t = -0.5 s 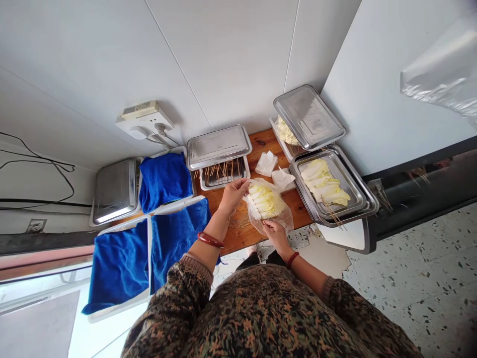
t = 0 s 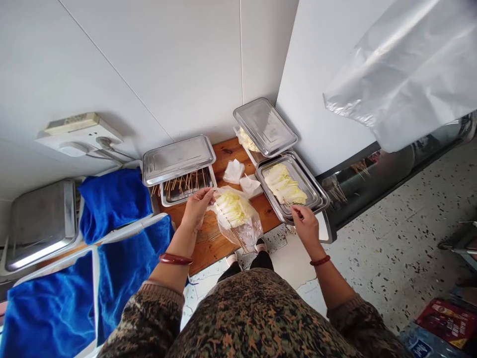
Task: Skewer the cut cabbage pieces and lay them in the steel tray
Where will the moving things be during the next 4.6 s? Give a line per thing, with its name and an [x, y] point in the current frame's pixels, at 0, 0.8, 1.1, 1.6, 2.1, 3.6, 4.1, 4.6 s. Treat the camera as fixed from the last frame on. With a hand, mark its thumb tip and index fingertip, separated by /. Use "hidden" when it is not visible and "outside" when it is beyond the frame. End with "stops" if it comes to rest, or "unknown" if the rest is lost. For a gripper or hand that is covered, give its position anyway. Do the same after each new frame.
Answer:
bunch of cabbage skewers: [285, 186] [299, 168] [280, 180] [235, 210] [234, 211] hidden hidden hidden
bunch of cabbage skewers: hidden [286, 187] [286, 187] [286, 187] [286, 187] [286, 186] [290, 177] [234, 216]
right hand: [292, 211]/[289, 207] [314, 195]/[310, 195] [299, 212]/[296, 211] [254, 234]/[254, 238] [239, 238]/[239, 240] [293, 206]/[291, 208] [308, 203]/[304, 202] [260, 236]/[259, 239]

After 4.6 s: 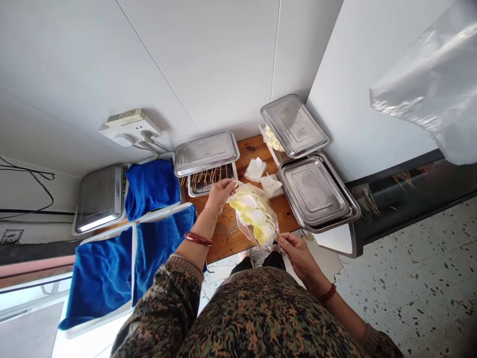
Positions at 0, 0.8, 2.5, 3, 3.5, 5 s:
clear plastic bag of cabbage skewers: [256, 212] [253, 213] [255, 208] [253, 208] [249, 215] [277, 219]
left hand: [237, 182]/[238, 184] [243, 186]/[244, 190] [257, 209]/[258, 210] [262, 214]/[260, 218] [269, 234]/[265, 234] [266, 209]/[263, 211]
right hand: [279, 238]/[277, 241] [268, 231]/[265, 232] [271, 226]/[272, 226] [279, 232]/[281, 230] [271, 216]/[271, 218] [283, 196]/[276, 205]

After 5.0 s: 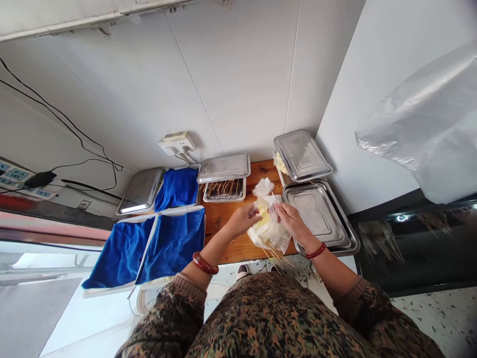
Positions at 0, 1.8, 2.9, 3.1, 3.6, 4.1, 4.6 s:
clear plastic bag of cabbage skewers: [268, 228] [269, 242] [266, 231] [264, 236] [257, 231] [263, 226] [262, 229]
left hand: [260, 217]/[257, 218] [273, 222]/[274, 228] [262, 229]/[272, 219] [262, 223]/[268, 214] [259, 227]/[263, 228] [252, 226]/[251, 230] [256, 227]/[258, 234]
right hand: [276, 207]/[270, 215] [262, 229]/[267, 236] [266, 231]/[262, 231] [269, 223]/[264, 223] [264, 224]/[264, 227] [271, 230]/[275, 236] [270, 229]/[271, 236]

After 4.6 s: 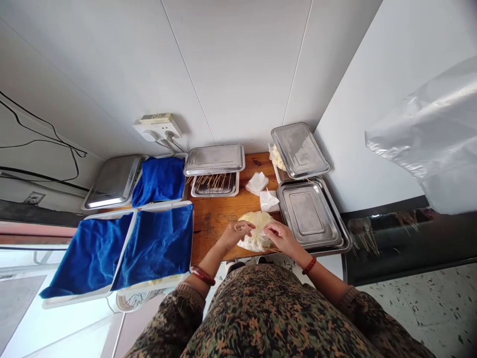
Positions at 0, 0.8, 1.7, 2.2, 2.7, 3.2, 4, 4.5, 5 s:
left hand: [250, 228]/[251, 235] [257, 232]/[258, 237] [249, 239]/[247, 245] [250, 235]/[256, 227] [255, 235]/[257, 235] [255, 231]/[252, 237] [253, 234]/[256, 234] stops
right hand: [265, 231]/[266, 238] [253, 233]/[253, 233] [251, 235]/[251, 242] [251, 232]/[255, 241] [256, 228]/[258, 227] [259, 236]/[252, 232] [262, 233]/[257, 232] [262, 232]/[259, 233] [262, 230]/[259, 225]

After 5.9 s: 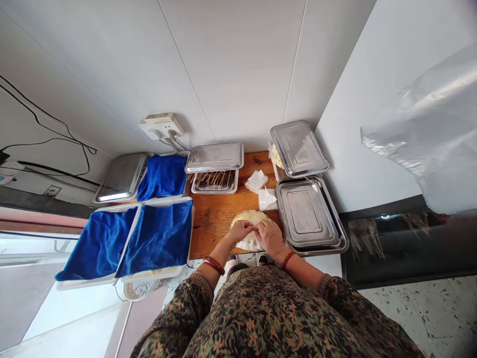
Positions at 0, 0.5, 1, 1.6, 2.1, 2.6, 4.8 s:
clear plastic bag of cabbage skewers: [251, 229] [251, 230] [255, 229] [251, 234] [253, 231] [250, 229] [254, 253]
left hand: [254, 227]/[252, 233] [256, 229]/[251, 235] [245, 224]/[248, 223] [254, 238]/[257, 231] [260, 236]/[263, 236] [252, 229]/[254, 233] [243, 223]/[268, 241]
right hand: [256, 230]/[257, 231] [257, 232]/[257, 233] [261, 235]/[261, 237] [265, 238]/[264, 232] [280, 246]/[276, 241] [277, 251]/[273, 247] [276, 282]/[279, 281]

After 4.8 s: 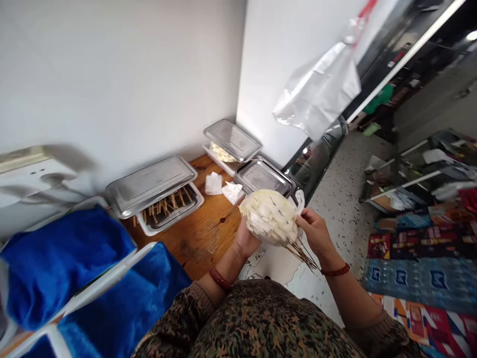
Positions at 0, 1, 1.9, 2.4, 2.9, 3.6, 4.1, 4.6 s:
clear plastic bag of cabbage skewers: [271, 217] outside hidden hidden hidden hidden hidden hidden
left hand: [250, 205]/[272, 204] outside outside unknown
right hand: [296, 216]/[294, 217] outside unknown

